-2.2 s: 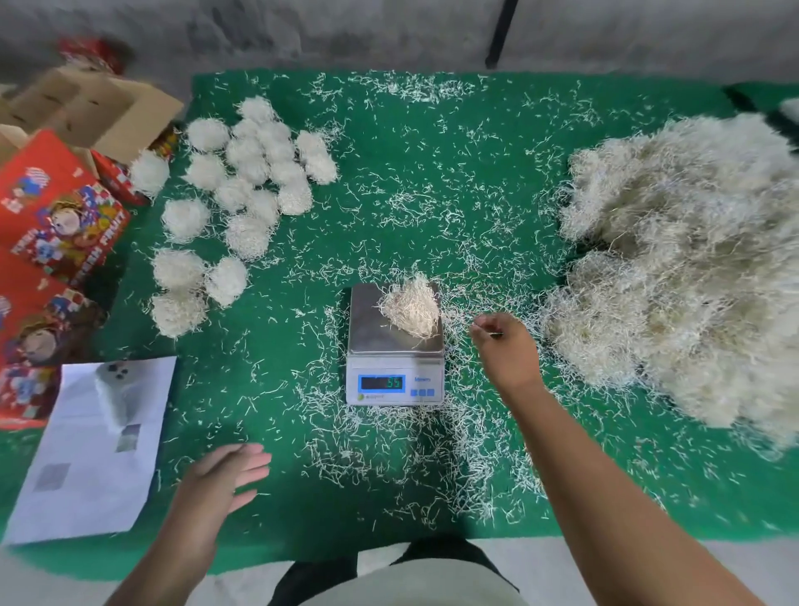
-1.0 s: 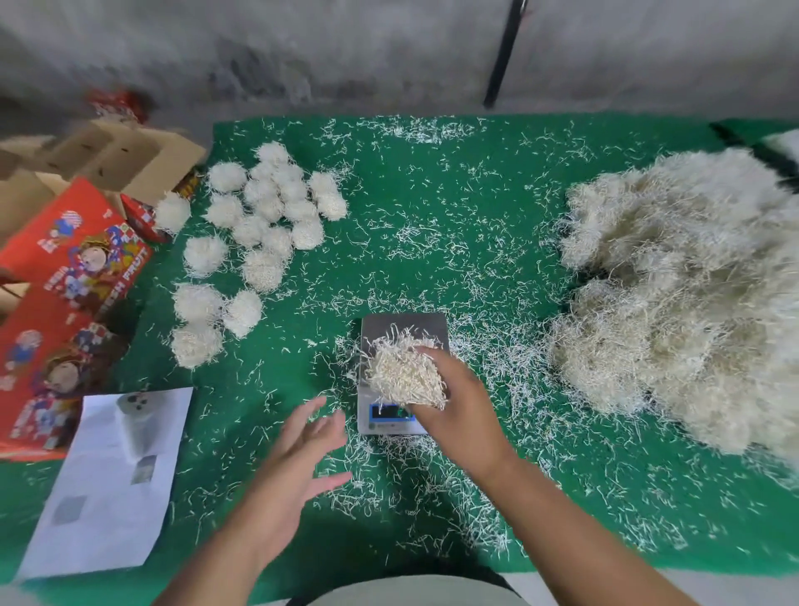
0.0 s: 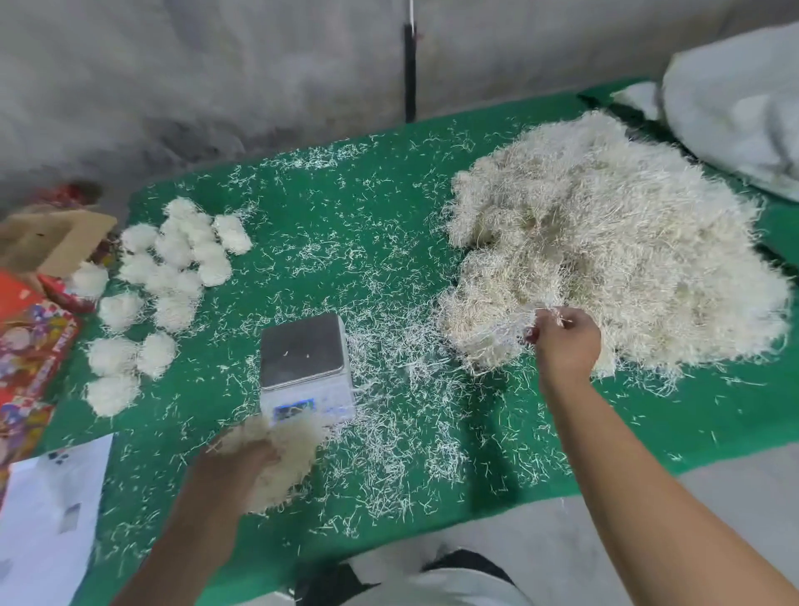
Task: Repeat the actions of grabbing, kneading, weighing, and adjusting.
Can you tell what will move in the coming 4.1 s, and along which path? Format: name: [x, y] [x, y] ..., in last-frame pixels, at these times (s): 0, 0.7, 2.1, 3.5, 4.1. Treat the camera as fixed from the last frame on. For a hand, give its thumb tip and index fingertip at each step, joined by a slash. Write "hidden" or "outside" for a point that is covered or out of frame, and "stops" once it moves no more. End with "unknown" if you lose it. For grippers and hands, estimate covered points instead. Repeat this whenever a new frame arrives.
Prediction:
ball of white shredded strands: [275, 457] [289, 406] [261, 330] [305, 344] [311, 361]
left hand: [279, 463]/[272, 462] [283, 404]/[278, 367] [196, 426]/[205, 416] [322, 360]/[306, 320] [311, 352]/[313, 348]
right hand: [542, 314]/[549, 308] [301, 386]/[268, 393] [304, 336]/[301, 318] [388, 411]/[383, 403] [322, 335]/[317, 348]

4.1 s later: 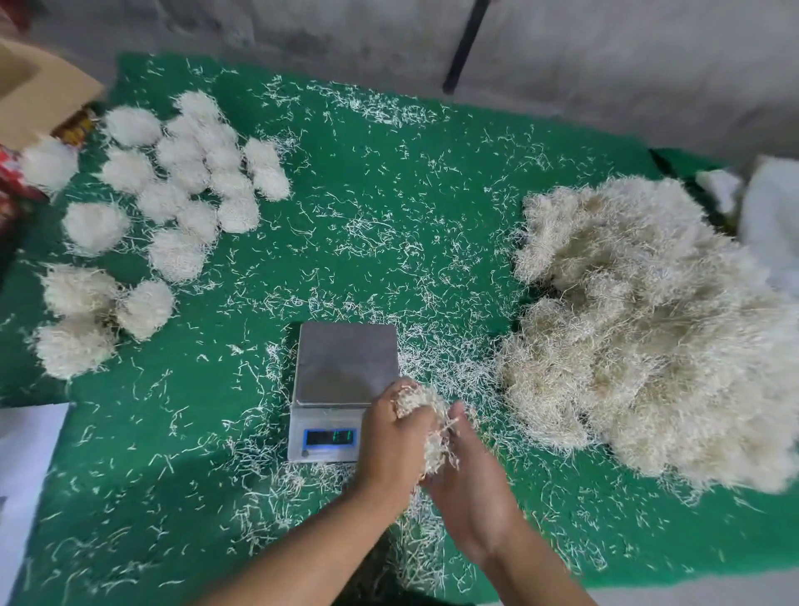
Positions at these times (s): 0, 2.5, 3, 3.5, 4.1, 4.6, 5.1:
ball of white shredded strands: [422, 425] hidden [236, 250] stops
loose clump of white shredded strands: hidden hidden hidden [548, 399] [548, 399] [559, 419] [548, 458]

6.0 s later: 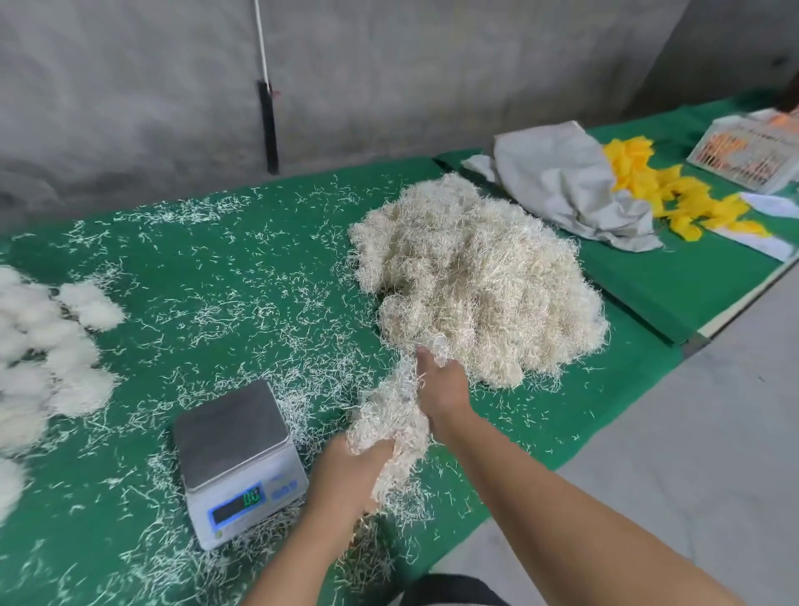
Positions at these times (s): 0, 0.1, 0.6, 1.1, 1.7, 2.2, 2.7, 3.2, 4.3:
ball of white shredded strands: [431, 350] [429, 321] [487, 250] [454, 231] [485, 250] [455, 293] [440, 290] [486, 292] [485, 257]
loose clump of white shredded strands: [391, 431] [387, 413] [318, 477] [326, 368] [337, 371] stops
left hand: [389, 431]/[363, 421] [388, 419]/[344, 405] [376, 462]/[341, 460] [415, 357]/[353, 315] [477, 183]/[473, 181] [477, 233]/[417, 230] [431, 224]/[394, 259] [510, 276]/[512, 243] [487, 197]/[510, 200]
right hand: [421, 346]/[427, 368] [426, 320]/[430, 346] [487, 233]/[503, 242] [479, 209]/[449, 222] [503, 212]/[479, 222] [487, 218]/[447, 248] [519, 283]/[488, 280] [493, 254]/[475, 262] [495, 231]/[449, 242]

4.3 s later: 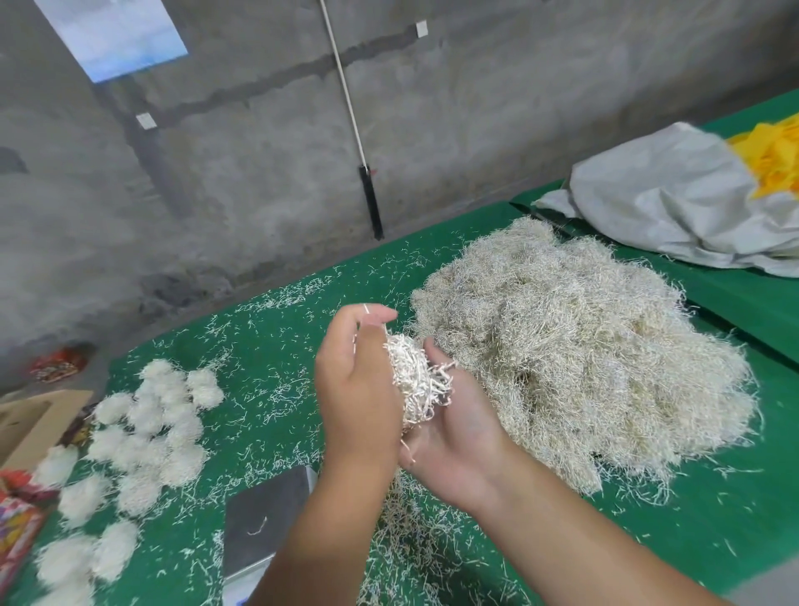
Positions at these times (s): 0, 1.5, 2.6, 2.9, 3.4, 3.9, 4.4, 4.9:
ball of white shredded strands: [409, 377] [359, 448] [252, 514] [258, 506] [258, 506] [258, 506] [258, 506] [247, 506]
left hand: [368, 325]/[397, 324] [332, 418]/[344, 448] outside outside outside outside outside outside
right hand: [424, 343]/[366, 363] [344, 406]/[319, 433] [224, 523]/[238, 496] [260, 459]/[268, 450] [284, 478]/[278, 477] [290, 539]/[283, 541] [239, 549]/[227, 502] [259, 521]/[234, 500]

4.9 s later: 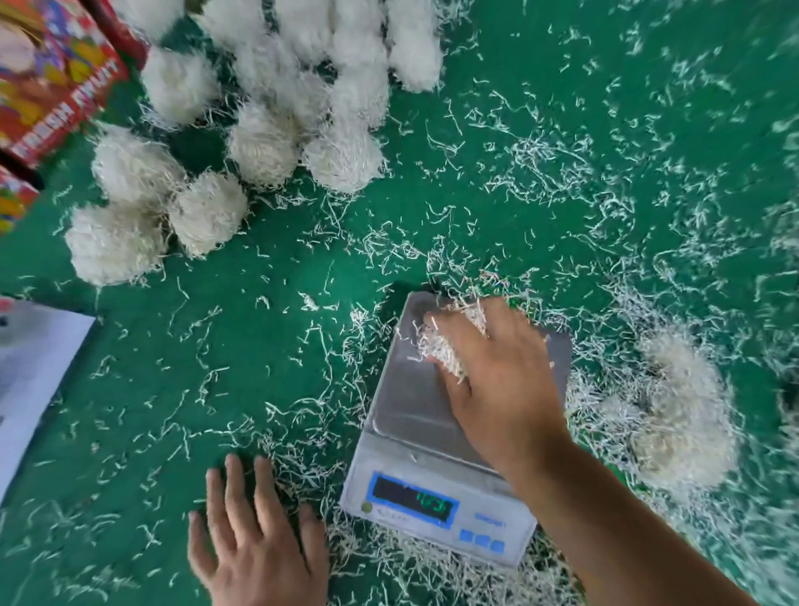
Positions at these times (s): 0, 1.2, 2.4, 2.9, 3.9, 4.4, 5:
ball of white shredded strands: [454, 337] outside hidden hidden hidden outside outside

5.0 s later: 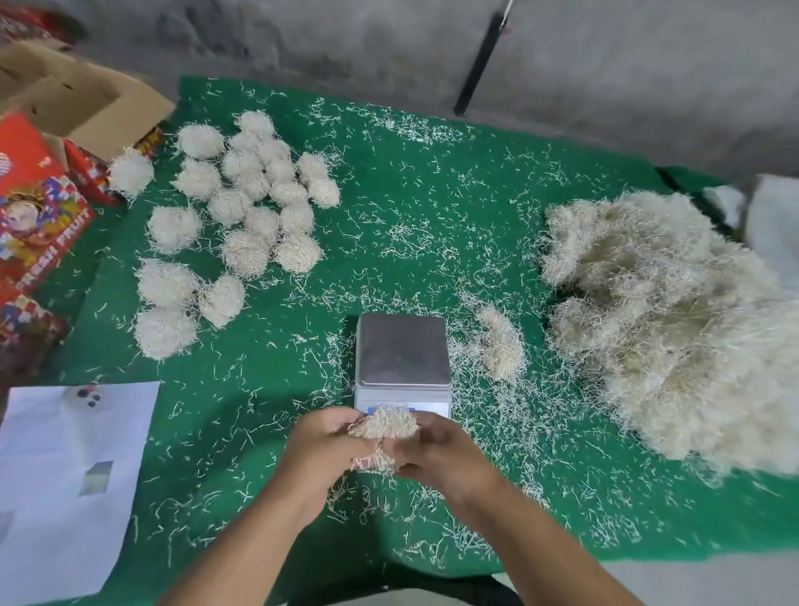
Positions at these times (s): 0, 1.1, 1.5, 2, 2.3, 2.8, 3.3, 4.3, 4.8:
ball of white shredded strands: [385, 436] [411, 341] [411, 341] [411, 341] [409, 343] [396, 310] hidden hidden [322, 146]
left hand: [377, 447]/[366, 409] [316, 430]/[321, 432] [338, 424]/[339, 418] [328, 441]/[328, 435] [314, 365]/[313, 361] [335, 328]/[323, 313] unknown
right hand: [380, 446]/[406, 415] [462, 362]/[469, 359] [475, 388]/[475, 379] [457, 373]/[461, 354] [416, 366]/[425, 318] [397, 317]/[406, 280] unknown

